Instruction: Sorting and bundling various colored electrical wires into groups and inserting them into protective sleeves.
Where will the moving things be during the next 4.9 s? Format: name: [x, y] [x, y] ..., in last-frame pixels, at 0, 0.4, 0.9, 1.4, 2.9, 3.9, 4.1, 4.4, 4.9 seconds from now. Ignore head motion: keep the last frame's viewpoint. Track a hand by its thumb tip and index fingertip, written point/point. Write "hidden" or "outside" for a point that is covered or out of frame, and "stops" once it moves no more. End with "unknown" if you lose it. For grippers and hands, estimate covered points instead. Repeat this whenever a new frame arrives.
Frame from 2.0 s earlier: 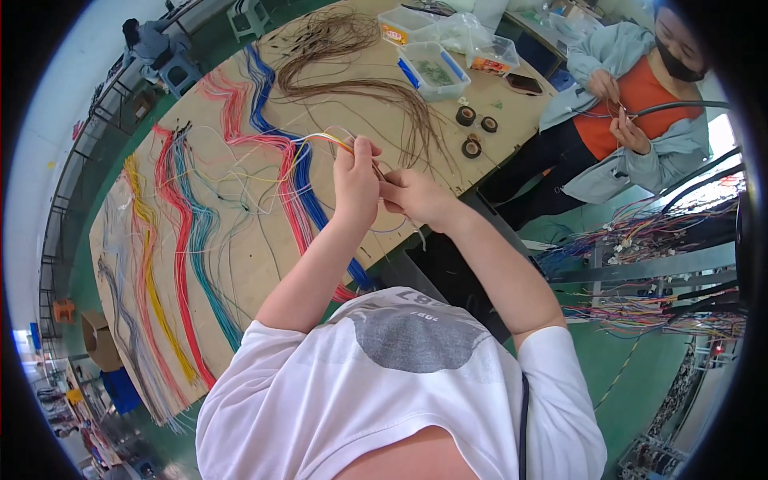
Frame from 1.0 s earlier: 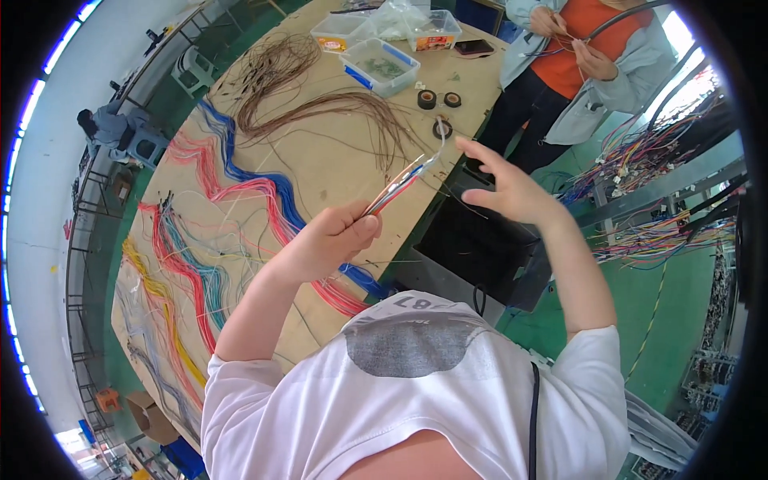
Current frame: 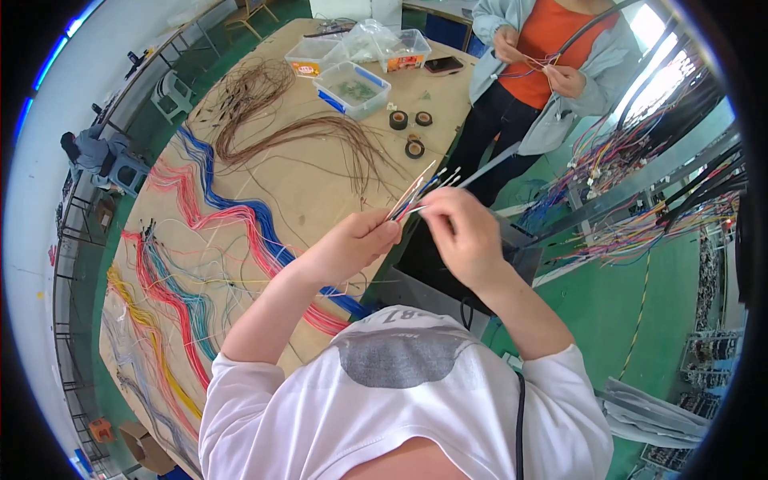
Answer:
multicolored wire bundle: [403, 206] [417, 211] [411, 203] [405, 201] [399, 208] [400, 225] [398, 231] [437, 260] [441, 272]
single blue wire: hidden hidden hidden hidden hidden outside [579, 472] [558, 403] [528, 415]
left hand: [398, 225]/[396, 244] [410, 228]/[402, 250] [410, 225]/[403, 244] [408, 240]/[418, 239] [407, 223]/[406, 236] [403, 233]/[401, 247] [402, 241]/[399, 256] [437, 281]/[435, 297] [455, 286]/[461, 304]
right hand: [431, 213]/[433, 206] [505, 135]/[499, 123] [448, 187]/[448, 158] [411, 220]/[418, 215] unknown

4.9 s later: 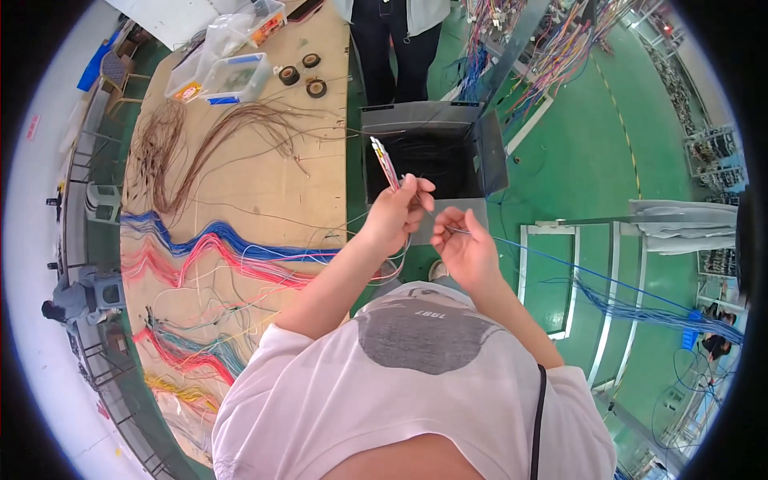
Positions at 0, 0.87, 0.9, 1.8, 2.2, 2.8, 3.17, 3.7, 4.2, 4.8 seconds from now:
multicolored wire bundle: [389, 172] [360, 207] [361, 210] [378, 163] [392, 149] [385, 146] [383, 151] [359, 133] [341, 145] [382, 181]
black protective sleeve: hidden hidden hidden [449, 148] [405, 109] [344, 100] [362, 79] [479, 59] [616, 81] [603, 3]
single blue wire: [564, 262] hidden hidden [435, 192] hidden hidden hidden hidden hidden hidden
left hand: [411, 176]/[428, 190] [376, 197]/[389, 204] [380, 203]/[392, 210] [396, 163]/[413, 173] [418, 175]/[423, 191] [374, 177]/[388, 193] [375, 165]/[391, 188] [356, 153]/[365, 168] [338, 173]/[346, 180] [373, 202]/[374, 187]
right hand: [472, 213]/[449, 221] [395, 238]/[397, 246] [400, 231]/[402, 240] [450, 158]/[444, 155] [408, 153]/[404, 157] [362, 138]/[359, 137] [400, 95]/[363, 104] outside/[499, 7] [513, 61]/[491, 49] [493, 15]/[473, 21]

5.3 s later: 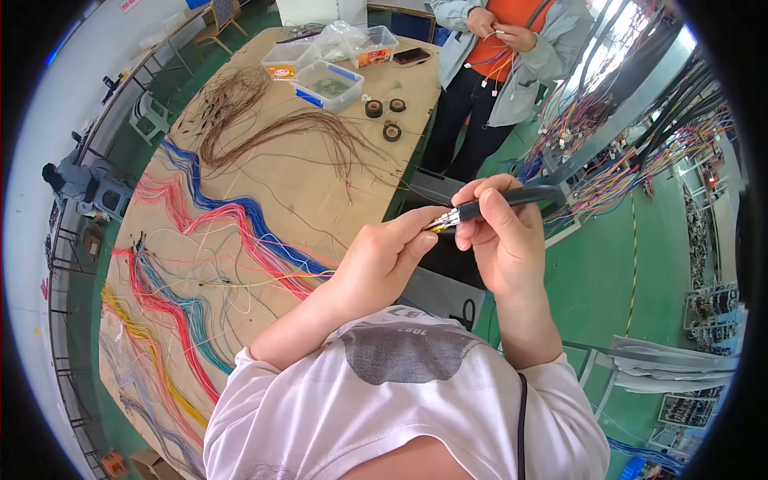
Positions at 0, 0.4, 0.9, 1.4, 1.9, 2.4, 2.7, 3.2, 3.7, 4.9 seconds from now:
multicolored wire bundle: [438, 223] [441, 220] [443, 224] [464, 218] [482, 226] [484, 233] [489, 239] [484, 250] [469, 222] [487, 225]
black protective sleeve: [552, 193] [563, 214] [554, 207] [528, 232] [555, 231] [587, 225] [575, 218] [587, 207] [554, 250] [566, 222]
left hand: [430, 238]/[439, 220] [432, 234]/[436, 222] [435, 243]/[442, 236] [434, 243]/[449, 205] [467, 247]/[473, 220] [463, 249]/[468, 232] [471, 252]/[474, 244] [475, 251]/[476, 258] [466, 234]/[466, 238] [461, 241]/[462, 232]
right hand: [492, 194]/[482, 196] [503, 193]/[485, 194] [491, 205]/[476, 210] [518, 216]/[485, 204] [538, 213]/[518, 206] [522, 215]/[516, 206] [527, 215]/[521, 213] [515, 223]/[515, 226] [516, 222]/[506, 214] [518, 213]/[509, 209]

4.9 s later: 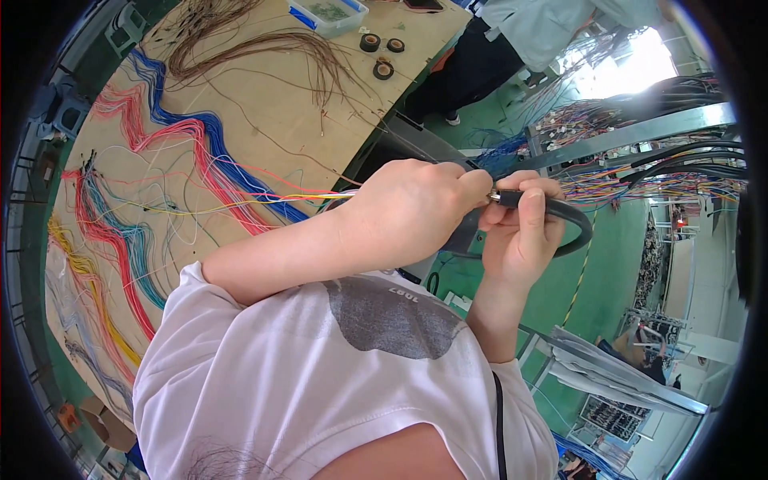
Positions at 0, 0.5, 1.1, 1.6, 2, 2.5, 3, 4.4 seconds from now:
multicolored wire bundle: [492, 196] [482, 193] [447, 199] [478, 199] [495, 202] [490, 202] [523, 210] [603, 250]
black protective sleeve: [582, 221] [584, 223] [584, 213] [588, 182] [592, 207] [598, 211] [647, 239] [677, 290]
single blue wire: hidden hidden hidden hidden hidden hidden [474, 270] [560, 297]
left hand: [459, 205]/[464, 195] [475, 208]/[461, 207] [475, 130]/[486, 178] [477, 196]/[448, 232] [477, 207]/[454, 229] [490, 207]/[473, 221] [522, 232]/[502, 223] [558, 262]/[536, 271]
right hand: [536, 194]/[525, 187] [522, 188]/[515, 186] [475, 186]/[473, 183] [551, 176]/[526, 175] [580, 198]/[550, 181] [548, 199]/[522, 187] [624, 228]/[603, 217] [676, 262]/[662, 260]

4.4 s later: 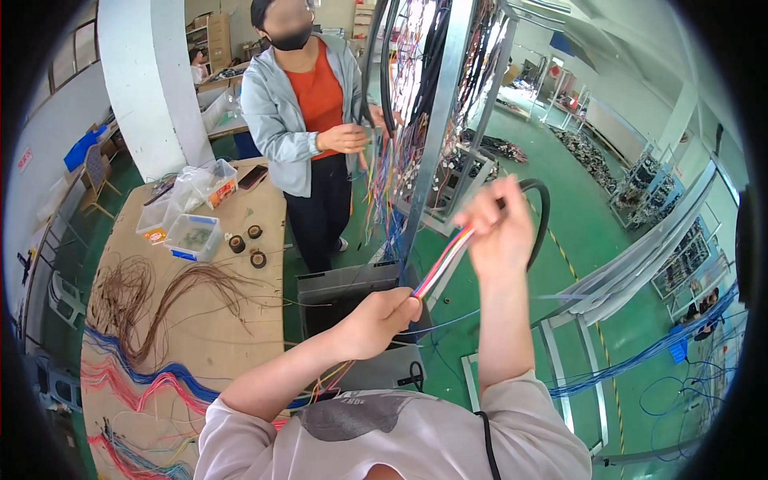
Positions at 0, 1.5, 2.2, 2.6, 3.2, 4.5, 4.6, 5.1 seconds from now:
multicolored wire bundle: [442, 262] [539, 238] [525, 271] [491, 293] [514, 328] [478, 325] [481, 325] [476, 330]
black protective sleeve: [542, 194] hidden [571, 229] [556, 220] [389, 158] [325, 201] [317, 209] [324, 250]
single blue wire: [454, 320] [523, 319] [516, 321] [590, 310] hidden [611, 288] [613, 286] [619, 278]
left hand: [422, 304]/[417, 324] [520, 263]/[516, 288] [511, 289]/[503, 310] [499, 291]/[495, 311] [408, 216]/[390, 197] [168, 241]/[181, 226] [159, 241]/[171, 227] [153, 275]/[165, 264]
right hand: [516, 181]/[500, 201] [611, 187]/[600, 197] [587, 212]/[573, 226] [561, 220]/[541, 243] [625, 179]/[575, 182] [545, 223]/[539, 237] [543, 225]/[537, 239] [544, 230]/[545, 245]

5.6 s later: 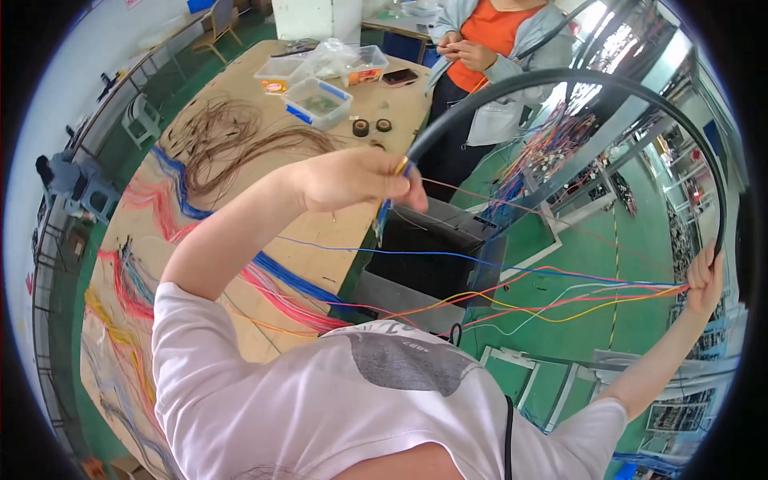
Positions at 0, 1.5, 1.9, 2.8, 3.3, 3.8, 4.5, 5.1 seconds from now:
multicolored wire bundle: [624, 292] [718, 291] [721, 325] [698, 343] [632, 304] [725, 160] [660, 97] [686, 136]
black protective sleeve: [606, 79] [642, 67] [696, 146] [649, 193] [602, 150] hidden [621, 8] [649, 48]
left hand: [408, 182]/[409, 197] [314, 137]/[317, 143] [352, 145]/[371, 128] [442, 184]/[440, 188] [508, 7]/[506, 7] unknown

